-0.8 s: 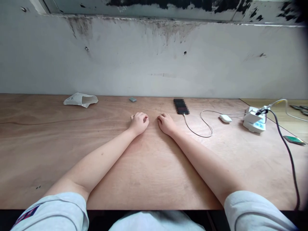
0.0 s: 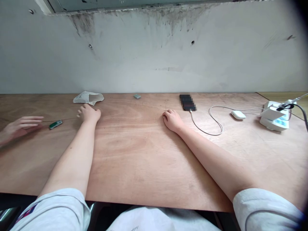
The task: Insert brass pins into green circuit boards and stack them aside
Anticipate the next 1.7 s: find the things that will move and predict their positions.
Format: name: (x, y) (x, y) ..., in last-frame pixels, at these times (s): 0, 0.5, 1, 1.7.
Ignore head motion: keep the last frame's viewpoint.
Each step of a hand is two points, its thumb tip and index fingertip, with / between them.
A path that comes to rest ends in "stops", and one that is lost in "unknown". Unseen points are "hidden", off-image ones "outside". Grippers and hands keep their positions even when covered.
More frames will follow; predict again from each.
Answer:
small green circuit board: (56, 124) (88, 117) (116, 110) (158, 122)
left hand: (96, 110)/(86, 107) (84, 116)/(72, 117) (116, 111)/(116, 108) (159, 124)/(162, 120)
right hand: (164, 116)/(162, 117) (164, 116)/(162, 117) (164, 117)/(162, 117) (166, 112)/(165, 109)

